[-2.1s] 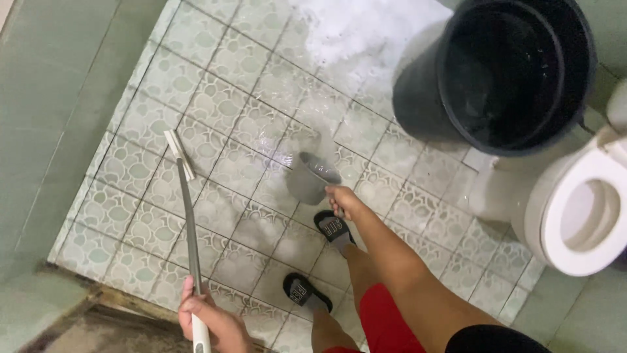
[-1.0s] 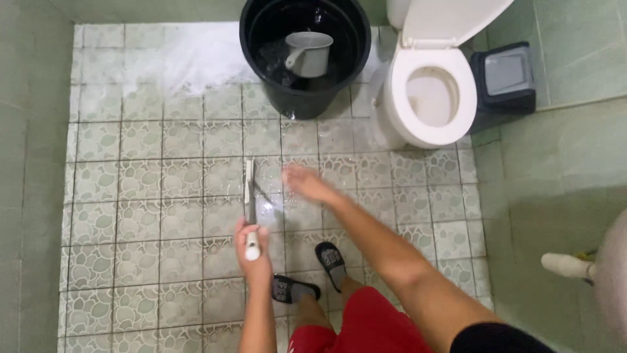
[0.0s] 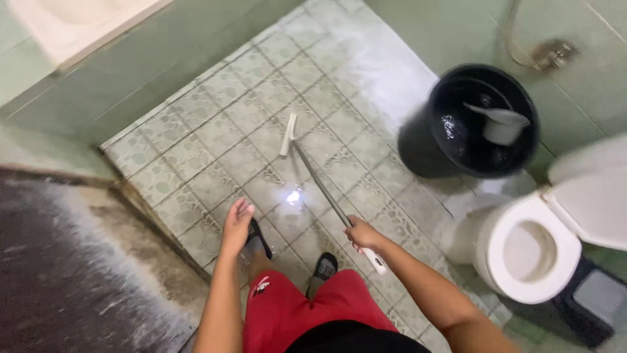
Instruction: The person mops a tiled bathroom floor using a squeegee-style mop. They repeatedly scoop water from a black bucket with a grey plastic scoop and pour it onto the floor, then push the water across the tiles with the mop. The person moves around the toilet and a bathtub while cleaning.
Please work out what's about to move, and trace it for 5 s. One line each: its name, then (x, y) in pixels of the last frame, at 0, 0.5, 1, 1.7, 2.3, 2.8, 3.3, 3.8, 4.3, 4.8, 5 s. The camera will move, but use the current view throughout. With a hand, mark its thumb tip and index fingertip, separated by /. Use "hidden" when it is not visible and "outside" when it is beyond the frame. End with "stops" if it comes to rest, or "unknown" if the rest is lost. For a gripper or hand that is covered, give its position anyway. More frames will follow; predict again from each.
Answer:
squeegee mop with grey shaft and white grip: (328, 196) (191, 196) (281, 133) (168, 119) (341, 59) (301, 46) (270, 22) outside (385, 38) (362, 29) outside
left hand: (253, 207)/(243, 200) (159, 188)/(157, 186) (104, 180)/(113, 180) (124, 135)/(129, 138) (193, 58)/(195, 63) (188, 9)/(193, 12) outside outside outside outside outside
right hand: (345, 230)/(344, 225) (221, 216)/(225, 213) (283, 157)/(288, 152) (199, 128)/(198, 130) (339, 79)/(337, 78) (301, 62)/(301, 69) (267, 31)/(274, 38) outside/(324, 2) (376, 44)/(378, 56) (341, 34)/(351, 44) (304, 2)/(310, 14)

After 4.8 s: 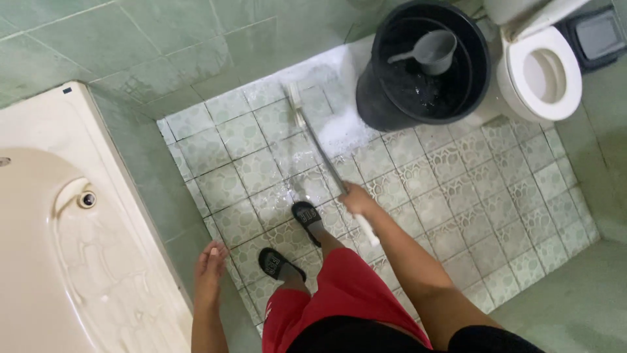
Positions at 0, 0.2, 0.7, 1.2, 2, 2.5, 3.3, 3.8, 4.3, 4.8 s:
squeegee mop with grey shaft and white grip: (331, 169) (295, 213) (332, 239) (386, 211) (386, 213) (429, 266) (340, 247) (377, 308) (325, 234) (421, 257)
left hand: (215, 253)/(217, 245) (205, 264)/(210, 255) (217, 278)/(217, 267) (291, 257)/(287, 248) (345, 271)/(338, 254) (298, 276)/(298, 261) (225, 279)/(230, 266) (250, 273)/(252, 261) (200, 285)/(209, 273) (235, 248)/(240, 237)
right hand: (342, 199)/(342, 185) (309, 240)/(307, 227) (346, 257)/(344, 247) (398, 249)/(402, 238) (387, 237)/(388, 236) (423, 299)/(424, 292) (337, 280)/(345, 269) (355, 321)/(355, 322) (329, 265)/(330, 255) (398, 270)/(398, 268)

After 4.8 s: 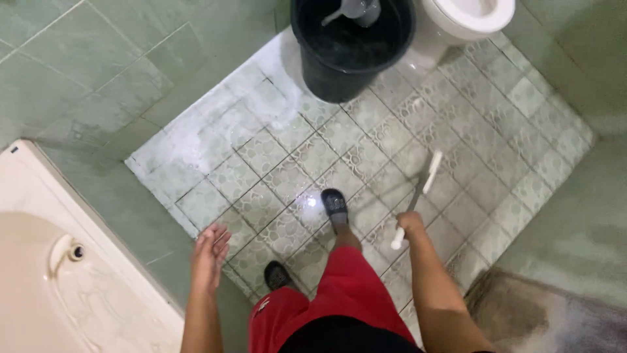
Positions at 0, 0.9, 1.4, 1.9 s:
squeegee mop with grey shaft and white grip: (414, 201) (315, 150) (375, 296) (391, 231)
left hand: (208, 234)/(215, 225) (293, 315)/(287, 305) outside (419, 335)/(409, 328)
right hand: (396, 221)/(396, 220) (333, 164)/(333, 163) (399, 278)/(398, 277) (405, 212)/(405, 213)

